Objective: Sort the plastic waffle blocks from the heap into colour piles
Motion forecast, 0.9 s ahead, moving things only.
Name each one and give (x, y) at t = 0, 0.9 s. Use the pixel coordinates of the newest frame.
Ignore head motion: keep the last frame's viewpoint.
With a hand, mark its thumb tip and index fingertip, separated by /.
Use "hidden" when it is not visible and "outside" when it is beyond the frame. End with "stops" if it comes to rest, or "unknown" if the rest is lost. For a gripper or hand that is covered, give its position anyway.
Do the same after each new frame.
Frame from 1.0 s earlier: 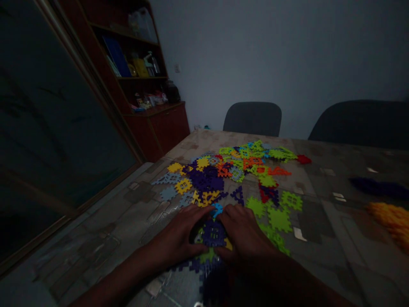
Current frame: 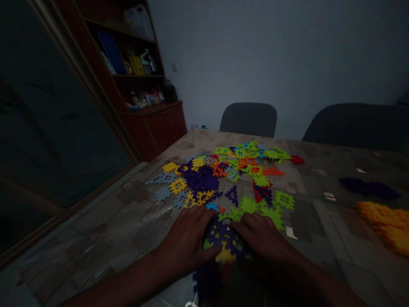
left hand: (218, 251)/(218, 217) (206, 216)/(214, 205)
right hand: (242, 263)/(228, 225) (255, 264)/(234, 228)

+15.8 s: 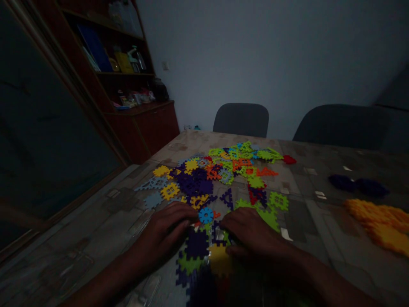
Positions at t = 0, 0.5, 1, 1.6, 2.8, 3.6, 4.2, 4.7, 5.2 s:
purple square block with arched hole: (220, 234) (218, 236) (226, 238) (238, 235) (236, 243) (232, 266) (234, 262) (238, 249) (239, 241)
solid purple square block: (197, 244) (197, 244) (197, 244) (197, 244) (197, 244) (190, 235) (189, 227) (189, 233) (189, 233)
solid green square block: (190, 263) (190, 263) (190, 263) (190, 263) (190, 263) (199, 249) (206, 229) stops
solid purple square block: (186, 274) (186, 274) (186, 274) (186, 274) (186, 274) (191, 279) (196, 252) stops
right hand: (225, 254)/(220, 232) (215, 250)/(218, 229) (219, 244)/(218, 230) (249, 226)/(242, 229) (242, 259)/(233, 232) (234, 280)/(231, 258) (242, 272)/(232, 251) (243, 262)/(233, 236) (244, 257)/(235, 229)

